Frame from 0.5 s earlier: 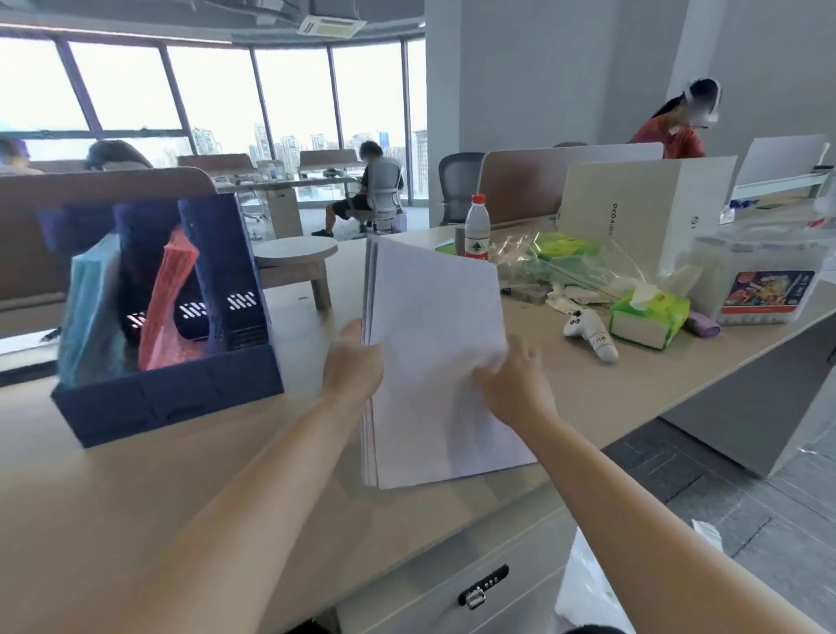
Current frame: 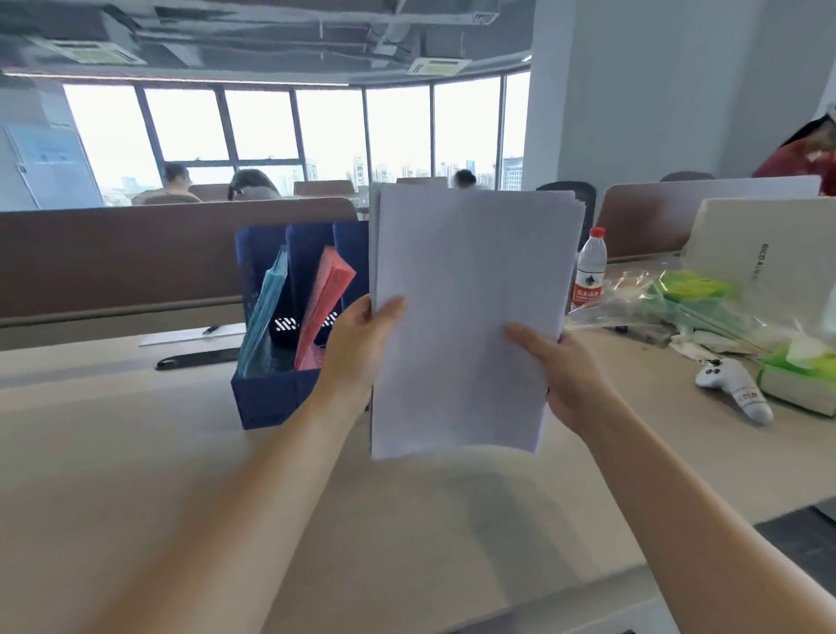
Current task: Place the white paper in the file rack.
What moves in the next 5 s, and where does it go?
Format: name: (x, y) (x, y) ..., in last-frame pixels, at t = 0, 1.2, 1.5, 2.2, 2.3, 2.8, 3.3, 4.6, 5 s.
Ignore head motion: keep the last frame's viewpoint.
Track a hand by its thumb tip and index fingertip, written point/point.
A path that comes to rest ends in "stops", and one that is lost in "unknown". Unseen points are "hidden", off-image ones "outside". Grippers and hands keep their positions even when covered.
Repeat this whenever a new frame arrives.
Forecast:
stack of white paper: (466, 322) (441, 353) (444, 356) (454, 334) (450, 346) (443, 336) (438, 342) (356, 275) (354, 250)
left hand: (405, 300)/(410, 300) (366, 264)/(376, 214) (395, 285)/(385, 261) (416, 309)/(416, 298) (417, 319)/(412, 306) (409, 325)/(404, 314) (402, 331)/(404, 323) (331, 237)/(354, 268) (336, 203)/(344, 215)
right hand: (507, 330)/(503, 328) (495, 259)/(503, 223) (490, 292)/(499, 289) (489, 333)/(485, 332) (483, 346)/(482, 344) (467, 361)/(473, 366) (468, 365)/(471, 370) (388, 340)/(375, 342) (369, 296)/(362, 303)

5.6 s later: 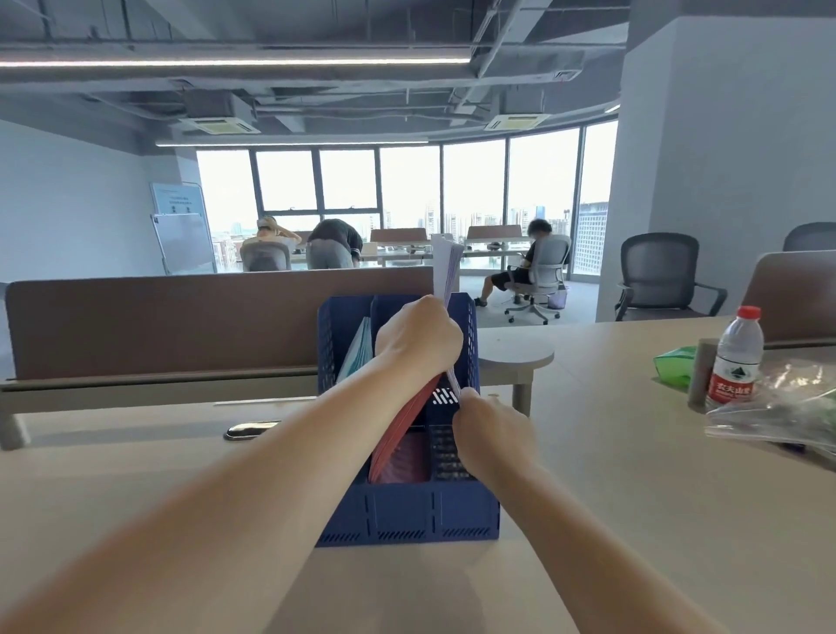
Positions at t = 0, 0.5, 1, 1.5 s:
stack of white paper: (452, 363) (445, 399) (437, 405) (432, 407)
left hand: (433, 323)/(441, 327) (438, 332)/(436, 345) (435, 335)/(431, 352) (444, 340)/(436, 361)
right hand: (481, 412)/(468, 406) (484, 458)/(467, 452) (457, 449)/(456, 469) (442, 463)/(451, 477)

